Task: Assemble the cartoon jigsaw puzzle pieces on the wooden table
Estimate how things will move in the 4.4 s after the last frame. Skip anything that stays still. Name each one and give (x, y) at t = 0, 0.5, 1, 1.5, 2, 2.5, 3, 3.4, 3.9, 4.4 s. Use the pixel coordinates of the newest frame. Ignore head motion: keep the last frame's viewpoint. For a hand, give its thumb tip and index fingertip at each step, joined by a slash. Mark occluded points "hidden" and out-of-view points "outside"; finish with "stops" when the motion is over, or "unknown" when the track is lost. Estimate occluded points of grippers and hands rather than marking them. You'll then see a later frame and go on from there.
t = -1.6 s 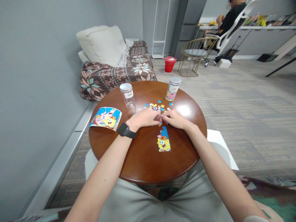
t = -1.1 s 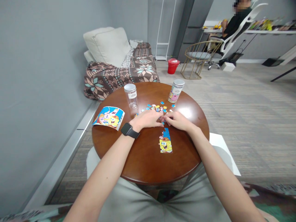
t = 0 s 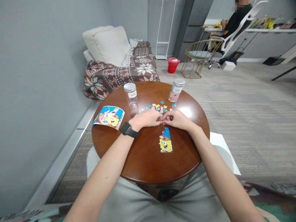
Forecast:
left hand: (160, 122)/(159, 123) (160, 123)/(158, 124) (158, 123)/(157, 124) (158, 122)/(159, 122) (158, 122)/(159, 120) (158, 122)/(158, 122) (157, 121)/(156, 122) (156, 118)/(155, 119) stops
right hand: (162, 122)/(163, 122) (163, 123)/(163, 122) (163, 124)/(162, 123) (163, 123)/(162, 123) (162, 123)/(162, 122) (162, 122)/(162, 121) (164, 121)/(164, 122) (165, 119)/(167, 120) (165, 120)/(170, 121) (166, 118)/(164, 120)

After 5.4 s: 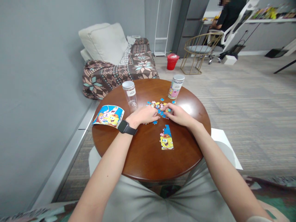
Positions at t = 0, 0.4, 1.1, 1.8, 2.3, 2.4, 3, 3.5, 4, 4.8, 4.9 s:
left hand: (158, 117)/(153, 119) (158, 117)/(153, 120) (157, 114)/(153, 118) (161, 114)/(154, 118) (159, 115)/(155, 117) (158, 115)/(155, 117) (159, 116)/(155, 118) (161, 117)/(155, 118) (162, 116)/(158, 115) stops
right hand: (165, 114)/(163, 111) (164, 114)/(163, 115) (165, 113)/(161, 114) (163, 116)/(164, 116) (163, 116)/(163, 111) (164, 115)/(162, 110) (171, 114)/(165, 115) (162, 117)/(164, 118) (164, 113)/(159, 114) (166, 114)/(162, 112) (167, 114)/(164, 115)

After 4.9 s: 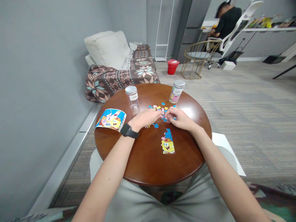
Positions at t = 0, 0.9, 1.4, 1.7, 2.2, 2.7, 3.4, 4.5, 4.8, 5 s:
left hand: (161, 117)/(159, 119) (159, 118)/(159, 117) (165, 121)/(155, 124) (162, 120)/(156, 121) (159, 118)/(159, 118) (159, 119)/(159, 119) (160, 119)/(159, 118) (162, 118)/(158, 119) (162, 119)/(159, 120) (162, 117)/(160, 117)

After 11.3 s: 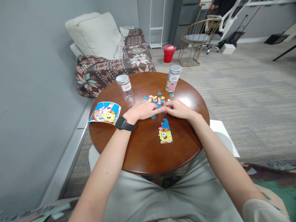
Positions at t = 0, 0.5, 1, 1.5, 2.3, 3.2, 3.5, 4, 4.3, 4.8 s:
left hand: (162, 110)/(153, 115) (155, 108)/(150, 114) (164, 111)/(151, 118) (159, 108)/(152, 113) (159, 111)/(157, 109) (161, 107)/(159, 107) (160, 108)/(157, 111) (163, 108)/(162, 105) (163, 108)/(160, 108) (160, 109)/(156, 111)
right hand: (160, 108)/(169, 113) (160, 114)/(169, 112) (165, 109)/(169, 107) (165, 106)/(163, 102) (161, 112)/(163, 107) (160, 110)/(163, 112) (163, 108)/(162, 110) (162, 108)/(161, 110) (162, 108)/(164, 107) (162, 108)/(163, 106)

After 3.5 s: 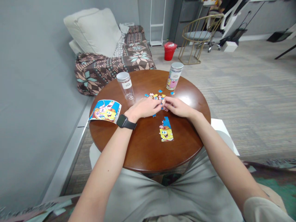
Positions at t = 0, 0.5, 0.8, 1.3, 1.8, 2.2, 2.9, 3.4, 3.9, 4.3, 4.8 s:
left hand: (161, 106)/(157, 109) (163, 106)/(163, 103) (163, 106)/(161, 106) (161, 107)/(156, 110) (161, 105)/(157, 108) (162, 107)/(158, 108) (162, 107)/(158, 107) (162, 106)/(156, 111) (159, 104)/(153, 110) (163, 104)/(154, 112) (164, 110)/(156, 112)

